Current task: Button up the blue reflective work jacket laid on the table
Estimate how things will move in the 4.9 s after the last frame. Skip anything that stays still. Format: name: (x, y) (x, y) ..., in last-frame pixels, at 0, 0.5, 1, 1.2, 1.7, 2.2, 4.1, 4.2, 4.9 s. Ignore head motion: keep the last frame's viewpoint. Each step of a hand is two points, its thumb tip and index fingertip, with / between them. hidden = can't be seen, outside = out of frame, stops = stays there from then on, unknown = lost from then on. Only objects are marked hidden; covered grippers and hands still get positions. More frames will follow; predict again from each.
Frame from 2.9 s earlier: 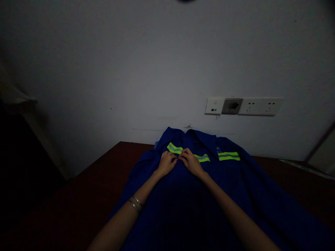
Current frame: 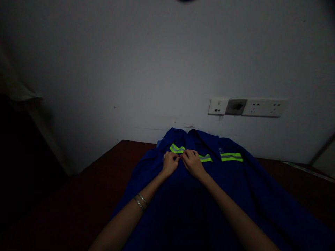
blue work jacket with reflective stripes: (190, 189) (190, 191) (192, 196) (192, 196) (192, 196) (193, 192) stops
left hand: (179, 158)/(180, 157) (178, 160)/(178, 158) (180, 158)/(179, 159) (179, 158)/(179, 159) (185, 154)/(185, 155) (235, 173)/(234, 168) (224, 161)/(225, 160) (221, 158)/(223, 159) (234, 165)/(232, 164)
right hand: (183, 158)/(182, 156) (217, 133)/(210, 128) (249, 137)/(239, 132) (259, 145)/(249, 140) (266, 149)/(256, 145) (258, 149)/(249, 147) (233, 162)/(230, 160) unknown

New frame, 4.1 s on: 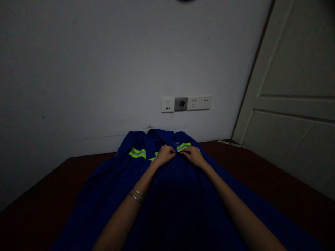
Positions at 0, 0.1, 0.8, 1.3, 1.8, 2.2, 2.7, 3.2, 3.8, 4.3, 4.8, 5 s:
left hand: (175, 154)/(177, 153) (173, 152)/(175, 153) (180, 156)/(180, 155) (179, 163)/(178, 164) (182, 162)/(180, 161) (180, 160)/(181, 160) (180, 157)/(179, 157) (180, 158)/(178, 156) stops

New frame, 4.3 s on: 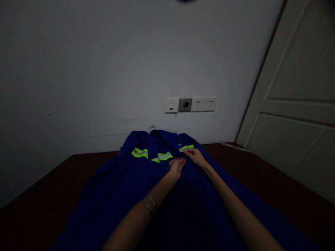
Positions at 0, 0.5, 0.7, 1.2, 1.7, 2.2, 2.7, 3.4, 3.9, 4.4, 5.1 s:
left hand: (182, 159)/(179, 158) (182, 159)/(179, 158) (182, 160)/(179, 158) (183, 160)/(179, 158) (182, 160)/(179, 158) (182, 162)/(178, 158) (176, 158)/(177, 159) (181, 160)/(181, 156) stops

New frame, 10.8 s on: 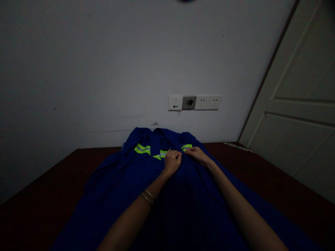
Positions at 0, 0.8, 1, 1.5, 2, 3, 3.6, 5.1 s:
blue work jacket with reflective stripes: (162, 187) (162, 187) (163, 188) (162, 193) (160, 206) (161, 216) (160, 218) (162, 214)
left hand: (181, 154)/(183, 154) (184, 157)/(185, 155) (182, 157)/(184, 155) (163, 156)/(169, 155) (151, 169)/(157, 169) (151, 177)/(157, 177) (158, 183)/(161, 182) (156, 177)/(161, 175)
right hand: (185, 153)/(185, 155) (184, 153)/(185, 155) (185, 153)/(185, 155) (185, 150)/(182, 148) (171, 163)/(170, 163) (169, 184)/(167, 181) (167, 182)/(169, 171) (175, 175)/(170, 168)

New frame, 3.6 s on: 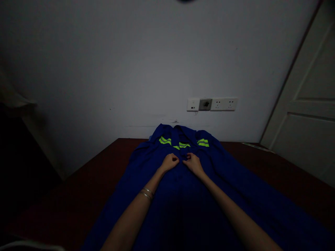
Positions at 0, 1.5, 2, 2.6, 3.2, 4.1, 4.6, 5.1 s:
blue work jacket with reflective stripes: (179, 183) (180, 180) stops
left hand: (178, 160)/(180, 161) (177, 155)/(180, 155) (183, 152)/(186, 152) (183, 155)/(185, 155) (183, 155)/(185, 156) (183, 156)/(186, 156) (183, 156)/(185, 156) (183, 157)/(182, 155)
right hand: (185, 161)/(186, 154) (191, 156)/(187, 152) (192, 152)/(188, 149) (190, 154)/(186, 151) (190, 155)/(185, 151) (189, 155)/(185, 153) stops

